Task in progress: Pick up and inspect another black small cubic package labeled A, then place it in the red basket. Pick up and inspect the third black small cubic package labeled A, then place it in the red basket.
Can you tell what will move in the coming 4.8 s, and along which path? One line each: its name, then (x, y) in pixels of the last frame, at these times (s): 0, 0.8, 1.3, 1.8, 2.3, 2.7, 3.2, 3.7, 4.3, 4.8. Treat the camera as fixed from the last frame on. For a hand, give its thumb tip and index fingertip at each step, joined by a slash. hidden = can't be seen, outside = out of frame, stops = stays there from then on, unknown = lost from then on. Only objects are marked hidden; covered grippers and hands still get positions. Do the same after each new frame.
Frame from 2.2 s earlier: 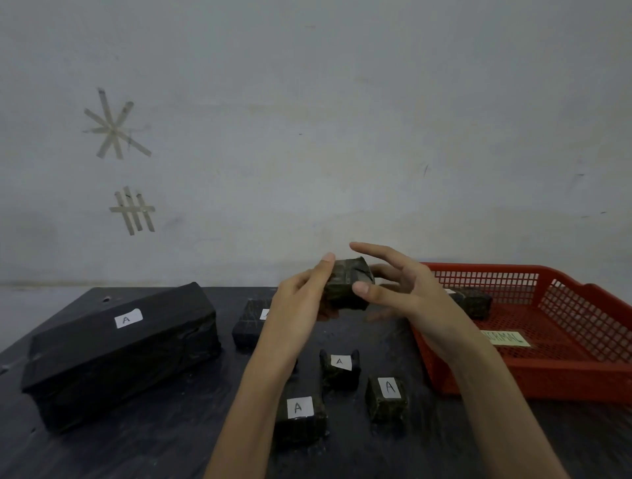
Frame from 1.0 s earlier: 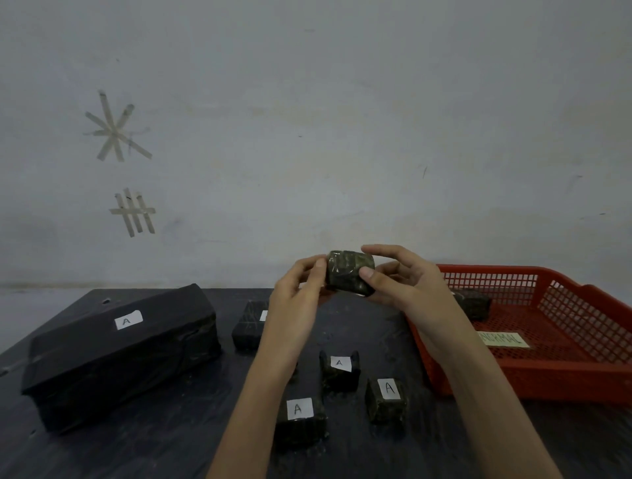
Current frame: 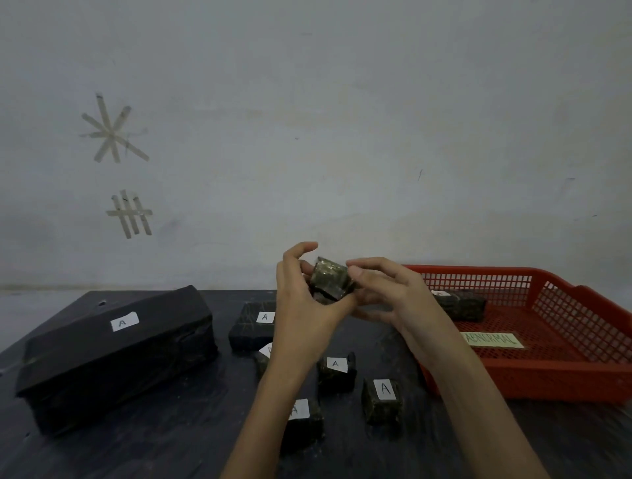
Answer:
small black cubic package labeled A: (331, 278) (356, 277) (358, 280) (377, 273) (479, 305) (471, 321) (464, 322) (473, 321) stops
small black cubic package labeled A: (337, 372) (337, 372) (337, 372) (337, 372) (337, 372) (337, 372) (337, 372) (340, 373) (340, 291) (362, 273)
left hand: (367, 290)/(323, 240) (345, 271)/(337, 253) (350, 279)/(347, 258) (348, 268)/(368, 272) (438, 298)/(408, 286) (431, 301)/(405, 283) (433, 298)/(407, 284) (335, 346)/(318, 353) (336, 276)/(327, 271) (355, 273)/(353, 254)
right hand: (350, 273)/(343, 265) (360, 273)/(349, 258) (358, 279)/(357, 265) (386, 279)/(393, 249) (484, 303)/(487, 293) (481, 321)/(480, 321) (473, 315)/(475, 318) (405, 292)/(401, 286) (373, 266)/(370, 261) (362, 266)/(358, 237)

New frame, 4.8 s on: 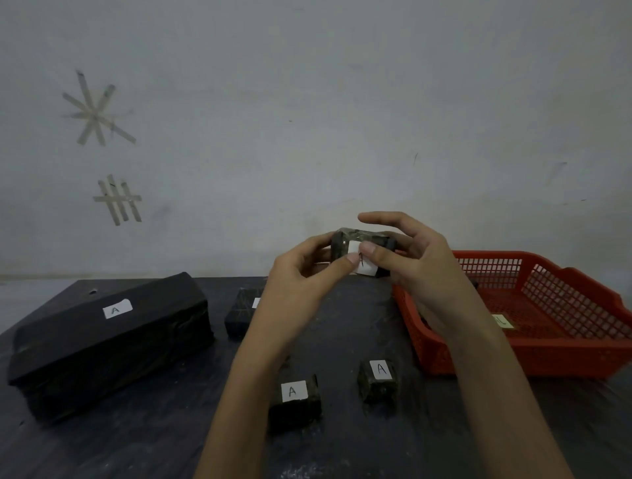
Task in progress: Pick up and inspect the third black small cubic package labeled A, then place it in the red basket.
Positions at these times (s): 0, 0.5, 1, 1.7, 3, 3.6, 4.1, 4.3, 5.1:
small black cubic package labeled A: (362, 253) (352, 251) (352, 256) (352, 247) (348, 249) (341, 264) (337, 267) (350, 265) (344, 262)
left hand: (354, 255)/(351, 236) (353, 257)/(347, 238) (349, 257)/(348, 240) (333, 228)/(349, 250) (324, 226)/(341, 243) (336, 255)/(329, 247) (311, 235)/(319, 269) (337, 239)/(336, 266) (351, 260)/(329, 247)
right hand: (361, 247)/(357, 218) (356, 251)/(353, 231) (355, 249)/(354, 235) (368, 241)/(356, 229) (361, 241)/(354, 237) (348, 260)/(344, 240) (353, 250)/(338, 233) (364, 236)/(345, 249) (350, 263)/(346, 247)

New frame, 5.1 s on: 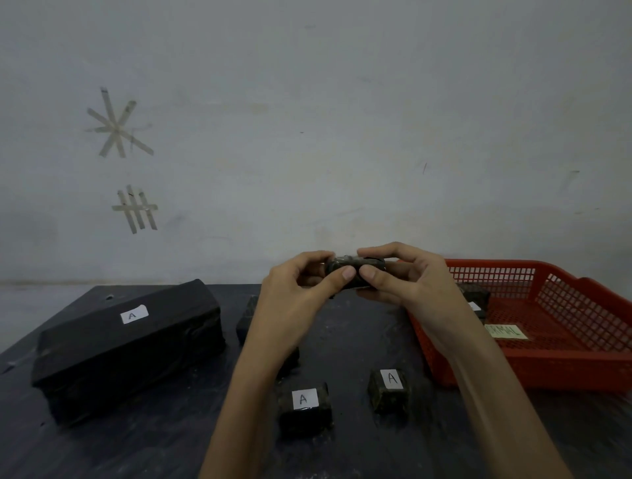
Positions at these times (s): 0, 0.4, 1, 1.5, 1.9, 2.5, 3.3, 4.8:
small black cubic package labeled A: (355, 272) (345, 268) (359, 276) (356, 271) (329, 267) (355, 261) (373, 276) (485, 325)
left hand: (362, 269)/(340, 256) (332, 256)/(328, 261) (360, 266)/(359, 263) (357, 258)/(356, 259) (366, 271)/(320, 242) (343, 248)/(364, 248) (366, 271)/(370, 260) (465, 379)/(427, 319)
right hand: (361, 272)/(357, 256) (362, 274)/(354, 253) (364, 275)/(356, 255) (355, 270)/(355, 255) (355, 256)/(344, 264) (372, 263)/(351, 249) (367, 270)/(359, 268) (492, 325)/(489, 315)

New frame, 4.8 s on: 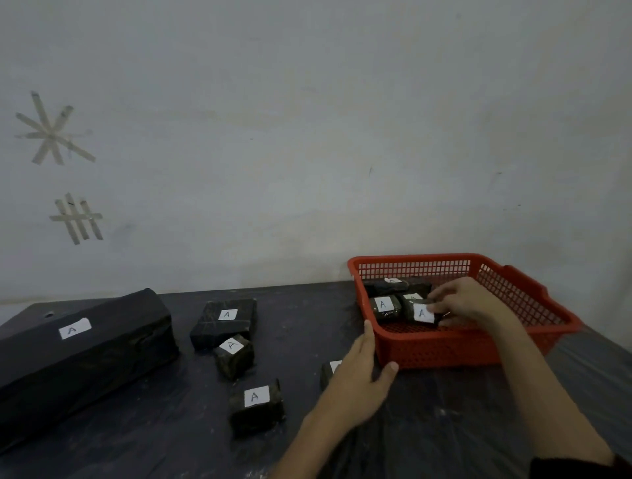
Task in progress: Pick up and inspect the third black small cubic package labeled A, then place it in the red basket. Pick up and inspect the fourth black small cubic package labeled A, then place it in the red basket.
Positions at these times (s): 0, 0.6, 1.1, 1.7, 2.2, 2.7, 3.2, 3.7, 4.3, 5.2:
small black cubic package labeled A: (423, 312) (391, 323) (386, 322) (375, 319) stops
small black cubic package labeled A: (332, 373) (336, 376) (339, 377) (290, 267) (302, 259) (298, 265) (299, 261) stops
left hand: (402, 360)/(370, 310) (380, 348)/(361, 307) (350, 392)/(343, 364) (319, 286)/(294, 252) (310, 263)/(297, 225) (308, 263)/(301, 248) (308, 261)/(300, 244) (296, 247)/(294, 237) (308, 264)/(303, 252) (315, 258)/(304, 249)
right hand: (430, 311)/(428, 303) (389, 320)/(392, 314) (364, 298)/(366, 295) (335, 252)/(327, 246) (322, 260)/(314, 240) (305, 258)/(311, 250) (313, 272)/(309, 247) (320, 269)/(310, 232) (306, 266)/(310, 246) (318, 242)/(312, 261)

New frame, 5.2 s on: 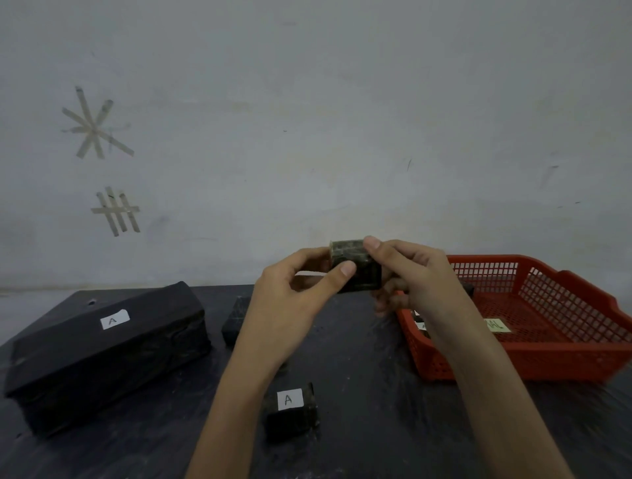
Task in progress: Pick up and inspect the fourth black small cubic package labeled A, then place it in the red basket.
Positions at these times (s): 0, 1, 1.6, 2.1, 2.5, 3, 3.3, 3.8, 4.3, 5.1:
small black cubic package labeled A: (355, 265) (355, 263) (363, 265) (355, 256) (348, 253) (346, 254) (342, 245) (348, 251) (339, 250) (351, 241)
left hand: (363, 261)/(346, 250) (346, 254)/(351, 250) (347, 249)/(355, 253) (356, 248)/(363, 257) (354, 248)/(359, 239) (340, 248)/(352, 239) (323, 236)/(328, 220) (351, 248)/(340, 223) (348, 247)/(334, 224) (339, 234)/(333, 213)
right hand: (366, 243)/(357, 263) (355, 250)/(355, 250) (360, 254)/(352, 248) (362, 247)/(349, 233) (357, 249)/(348, 233) (340, 257)/(349, 232) (355, 254)/(353, 219) (350, 260)/(350, 235) (347, 253)/(341, 233) (372, 240)/(356, 228)

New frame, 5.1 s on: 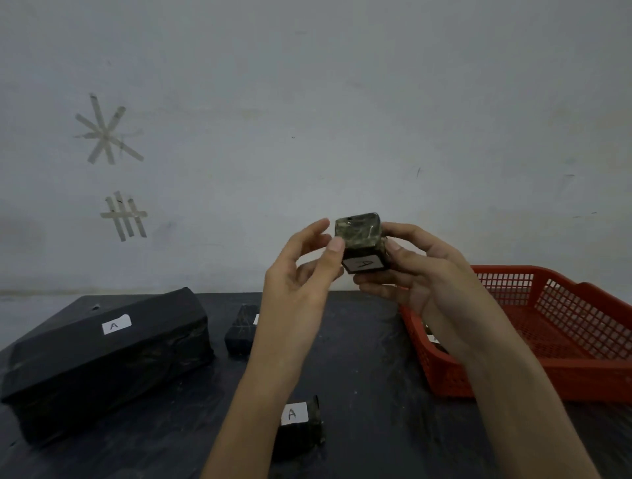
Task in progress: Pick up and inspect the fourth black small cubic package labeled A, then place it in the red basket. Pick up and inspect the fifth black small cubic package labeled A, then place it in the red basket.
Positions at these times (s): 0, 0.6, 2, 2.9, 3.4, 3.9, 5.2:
small black cubic package labeled A: (361, 243) (362, 263) (490, 334) (478, 341) stops
small black cubic package labeled A: (298, 426) (298, 426) (298, 426) (298, 426) (298, 426) (290, 420) (314, 401)
left hand: (349, 236)/(342, 215) (353, 255)/(359, 243) (450, 365)/(429, 325) (458, 370)/(432, 319) (296, 371)/(294, 354) (301, 432)/(293, 390) (309, 388)/(306, 374)
right hand: (383, 244)/(366, 232) (361, 258)/(356, 250) (489, 330)/(492, 311) (474, 334)/(501, 326) (379, 289)/(382, 295) (329, 382)/(331, 400) (323, 385)/(322, 374)

